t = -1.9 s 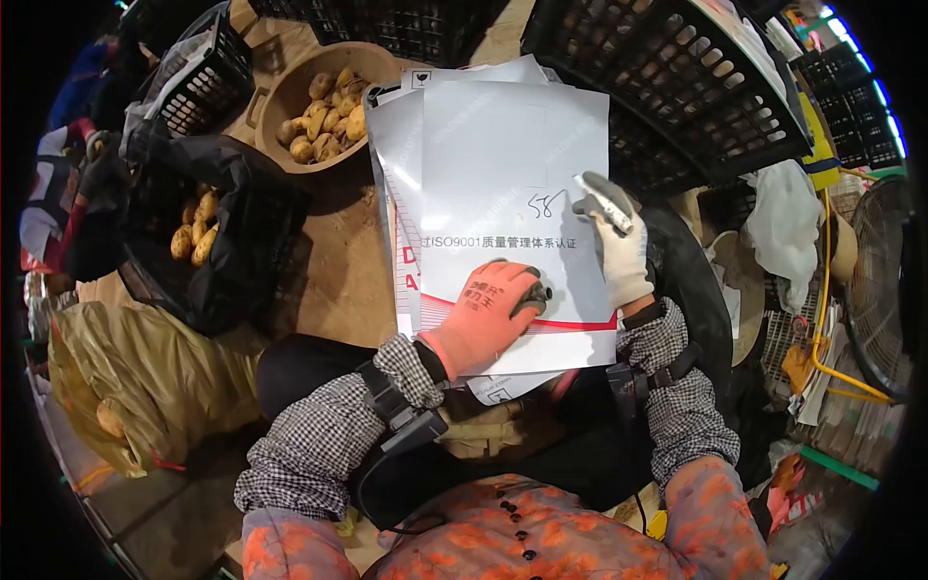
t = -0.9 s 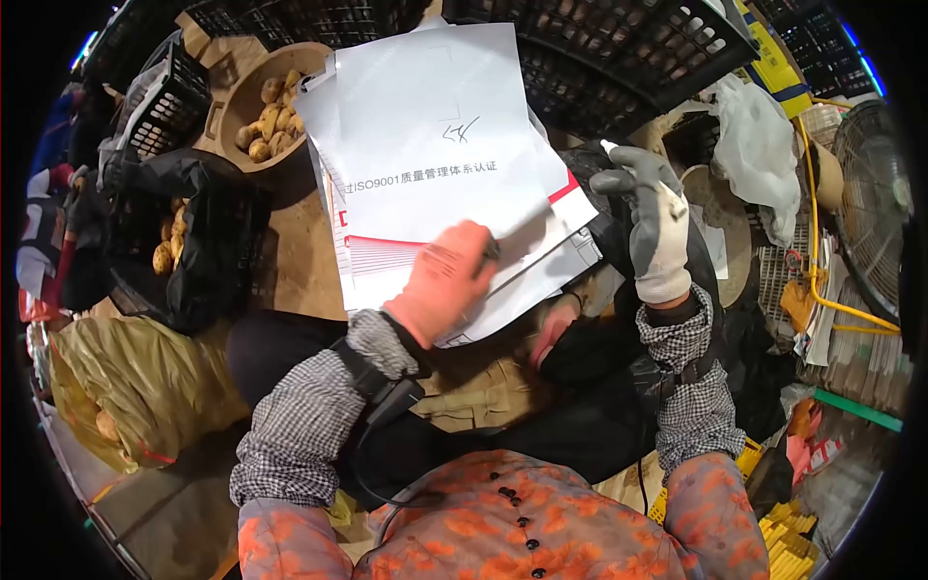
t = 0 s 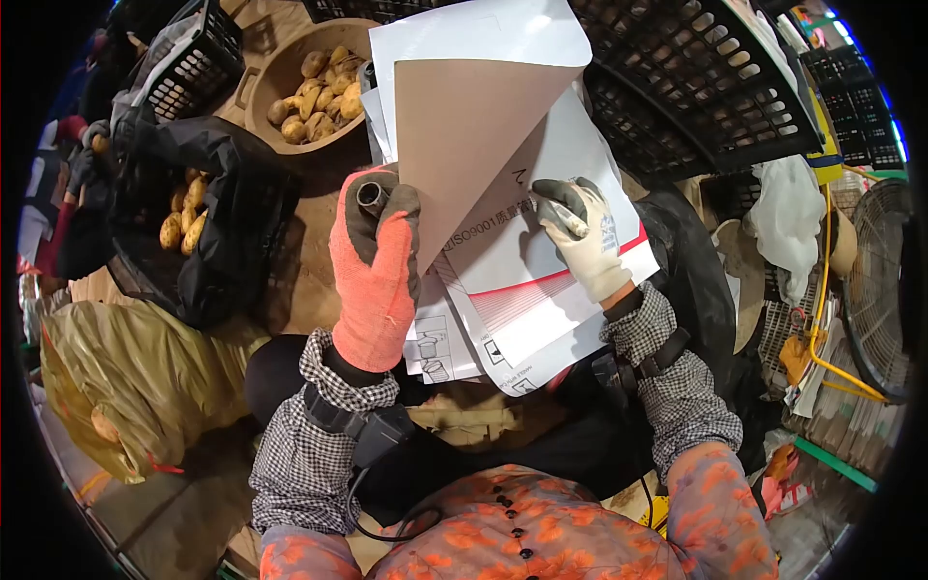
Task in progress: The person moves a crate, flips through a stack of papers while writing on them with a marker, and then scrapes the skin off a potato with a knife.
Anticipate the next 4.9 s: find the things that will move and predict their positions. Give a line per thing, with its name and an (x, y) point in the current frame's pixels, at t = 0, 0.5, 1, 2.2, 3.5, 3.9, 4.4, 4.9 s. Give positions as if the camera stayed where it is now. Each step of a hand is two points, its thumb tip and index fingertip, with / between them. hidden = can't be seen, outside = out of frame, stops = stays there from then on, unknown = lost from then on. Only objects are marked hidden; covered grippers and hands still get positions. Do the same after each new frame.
white marker pen: (560, 213) (580, 207) (670, 236) (565, 218) (670, 243) (668, 234) (664, 220) (566, 221)
stack of printed paper sheets: (493, 196) (506, 206) (527, 222) (480, 214) (535, 249) (554, 253) (546, 241) (515, 221)
black marker cap: (370, 196) (410, 202) (527, 252) (342, 196) (509, 260) (579, 329) (484, 232) (364, 204)
left hand: (403, 212)/(401, 178) (438, 219)/(439, 185) (536, 274)/(538, 251) (409, 220)/(395, 172) (544, 297)/(539, 271) (600, 362)/(597, 320) (527, 276)/(510, 227) (437, 249)/(414, 184)
right hand: (548, 219)/(541, 189) (568, 210)/(564, 183) (648, 240)/(653, 215) (555, 216)/(553, 198) (650, 252)/(653, 221) (673, 260)/(647, 238) (687, 221)/(653, 202) (552, 231)/(549, 207)

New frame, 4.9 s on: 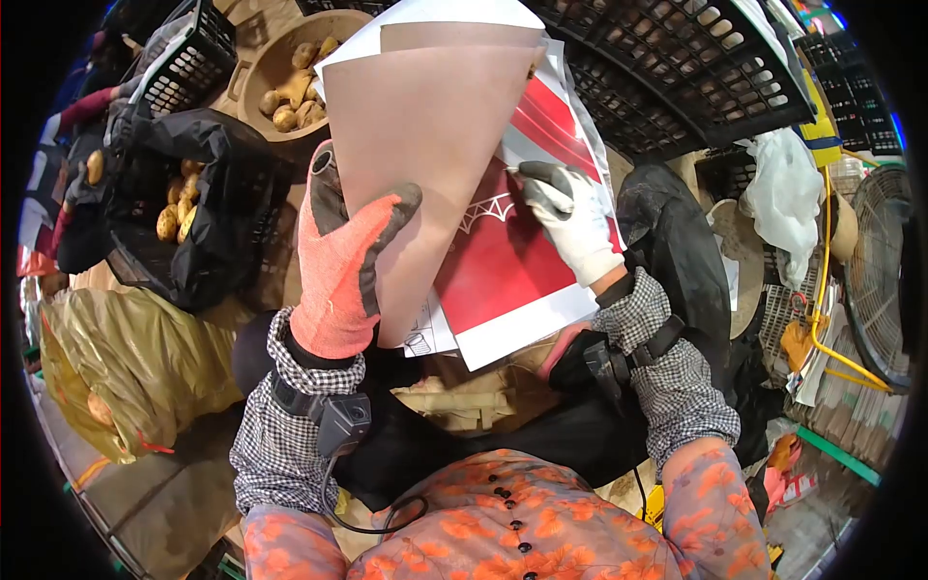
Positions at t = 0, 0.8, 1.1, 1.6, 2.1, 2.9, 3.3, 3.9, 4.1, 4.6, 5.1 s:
white marker pen: (542, 188) (570, 195) (611, 185) (659, 222) (610, 211) (535, 197) (554, 190) (591, 182) (605, 192) (633, 214) (634, 209)
stack of printed paper sheets: (471, 174) (457, 173) (467, 172) (507, 202) (520, 201) (462, 181) (440, 180) (460, 181) (483, 173) (514, 204) (484, 199)
black marker cap: (323, 164) (344, 166) (351, 166) (456, 224) (550, 320) hidden hidden hidden hidden hidden hidden
left hand: (393, 203)/(372, 144) (413, 203)/(392, 147) (420, 204)/(400, 152) (498, 261)/(486, 218) (577, 355)/(572, 299) (308, 178)/(331, 144) (328, 181)/(338, 134) (486, 231)/(480, 194) (571, 312)/(583, 271) (444, 282)/(457, 234) (340, 283)/(330, 259)
right hand: (529, 199)/(525, 176) (558, 204)/(550, 184) (591, 190)/(589, 161) (633, 227)/(635, 196) (630, 204)/(625, 174) (525, 212)/(521, 183) (533, 211)/(530, 182) (626, 179)/(588, 168) (645, 197)/(615, 188) (610, 244)/(619, 207) (615, 236)/(620, 200)

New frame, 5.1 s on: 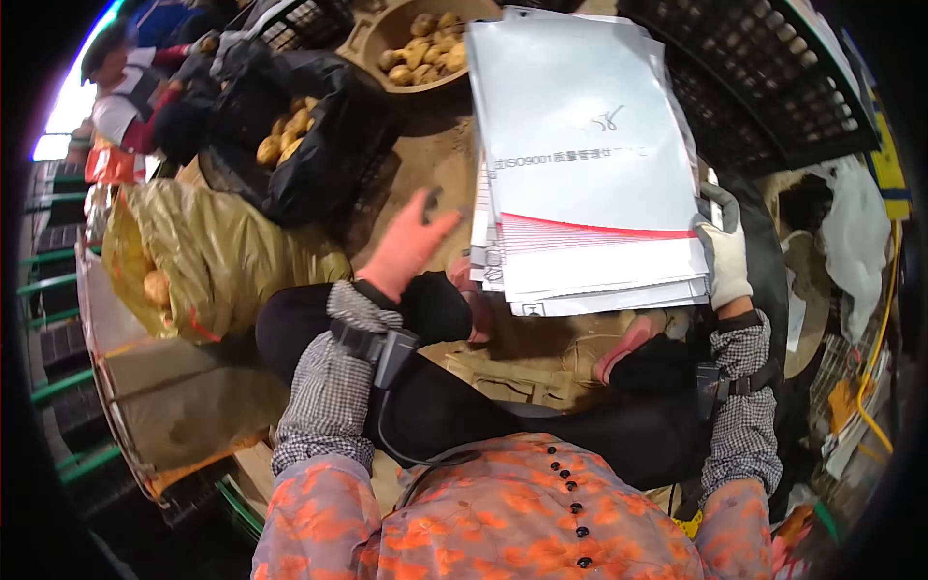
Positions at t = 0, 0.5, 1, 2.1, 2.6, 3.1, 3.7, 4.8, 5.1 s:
white marker pen: (715, 200) (717, 196) (740, 175) hidden (643, 170) (628, 179) (658, 181) (684, 156) (640, 141)
stack of printed paper sheets: (583, 167) (578, 159) (601, 168) (609, 167) (586, 141) (574, 136) (594, 140) (591, 142) (567, 119)
left hand: (439, 211)/(434, 190) (589, 319)/(598, 231) (544, 234)/(554, 203) (576, 286)/(601, 240) (488, 184)/(483, 156) (505, 187)/(503, 164) (527, 186)/(528, 157) (524, 172)/(523, 146) (483, 159)/(486, 141)
right hand: (695, 223)/(703, 189) (697, 218)/(705, 183) (734, 188)/(727, 166) (700, 205)/(693, 187) (639, 167)/(634, 153) (619, 177)/(618, 161) (649, 187)/(648, 162) (704, 154)/(681, 146) (632, 146)/(630, 128)

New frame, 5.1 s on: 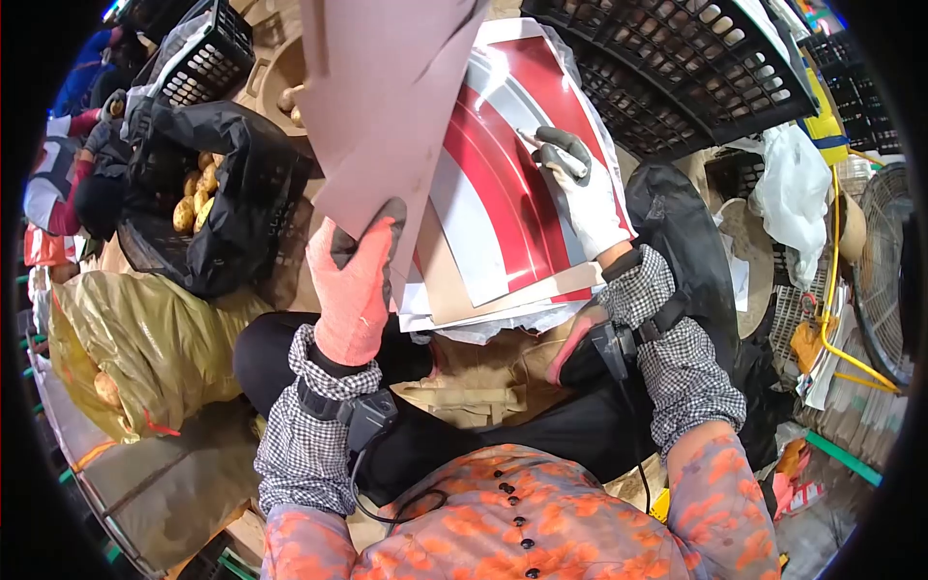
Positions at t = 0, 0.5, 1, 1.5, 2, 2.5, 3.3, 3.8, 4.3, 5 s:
white marker pen: (555, 155) (550, 151) (565, 155) (655, 210) (639, 235) (668, 205) (531, 171) (540, 177) (629, 215) (546, 176)
stack of printed paper sheets: (471, 159) (459, 159) (461, 159) (487, 177) (515, 171) (522, 171) (440, 164) (449, 161) (484, 176) (478, 164)
left hand: (386, 222)/(386, 202) (399, 237)/(395, 200) (413, 244)/(416, 195) (482, 240)/(485, 196) (541, 264)/(553, 225) (537, 261)/(551, 212) (399, 218)/(399, 210) (409, 214)/(414, 205) (445, 216)/(448, 204) (441, 217)/(445, 204)
right hand: (547, 162)/(543, 142) (545, 160)/(538, 143) (560, 160)/(552, 139) (644, 210)/(644, 192) (626, 234)/(633, 218) (648, 207)/(660, 176) (520, 180)/(515, 163) (535, 181)/(526, 164) (613, 219)/(615, 194) (538, 184)/(528, 162)

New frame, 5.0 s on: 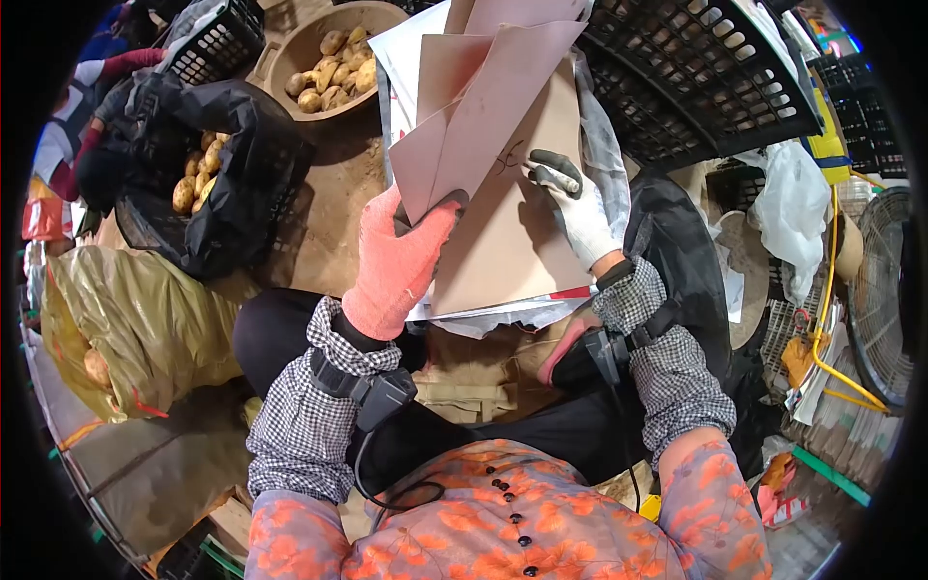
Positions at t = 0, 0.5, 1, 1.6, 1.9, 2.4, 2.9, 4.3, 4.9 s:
white marker pen: (552, 175) (626, 188) (558, 229) (541, 220) (541, 225) (536, 211) (625, 173) (555, 173) (572, 162)
stack of printed paper sheets: (490, 157) (494, 164) (486, 165) (497, 173) (490, 168) (484, 169) (508, 170) (472, 142) (476, 141)
left hand: (450, 206)/(454, 194) (456, 207)/(457, 190) (450, 211)/(452, 190) (472, 215)/(470, 176) (466, 212)/(466, 173) (465, 215)/(465, 179) (498, 227)/(497, 195) (415, 229)/(416, 203) (419, 224)/(420, 203)
right hand: (544, 183)/(535, 160) (611, 190)/(612, 172) (559, 298)/(550, 250) (532, 297)/(532, 246) (519, 291)/(524, 246) (512, 275)/(520, 234) (596, 220)/(584, 190) (541, 176)/(537, 164) (562, 167)/(560, 151)

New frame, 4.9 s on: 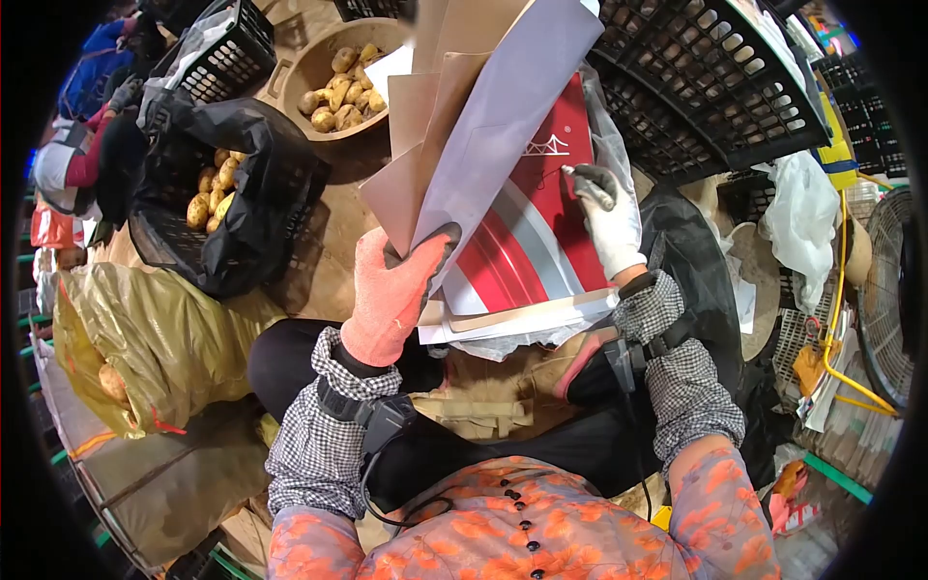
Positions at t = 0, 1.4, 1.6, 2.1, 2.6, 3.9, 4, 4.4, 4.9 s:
white marker pen: (589, 186) (601, 222) (588, 233) (639, 192) (720, 205) (569, 208) (565, 213) (512, 266) (520, 263)
stack of printed paper sheets: (497, 171) (501, 154) (502, 160) (523, 185) (529, 175) (493, 167) (493, 170) (501, 194) (502, 181)
left hand: (442, 254)/(443, 233) (472, 231)/(467, 202) (472, 230)/(469, 217) (549, 289)/(542, 246) (466, 238)/(460, 222) (427, 250)/(424, 238) (424, 250)/(423, 238) (459, 244)/(459, 222) (456, 237)/(456, 215)
right hand: (579, 191)/(577, 174) (580, 266)/(581, 241) (590, 267)/(589, 255) (611, 238)/(615, 232) (654, 231)/(685, 193) (561, 208)/(552, 198) (560, 215)/(552, 201) (511, 331)/(503, 280) (530, 311)/(512, 281)

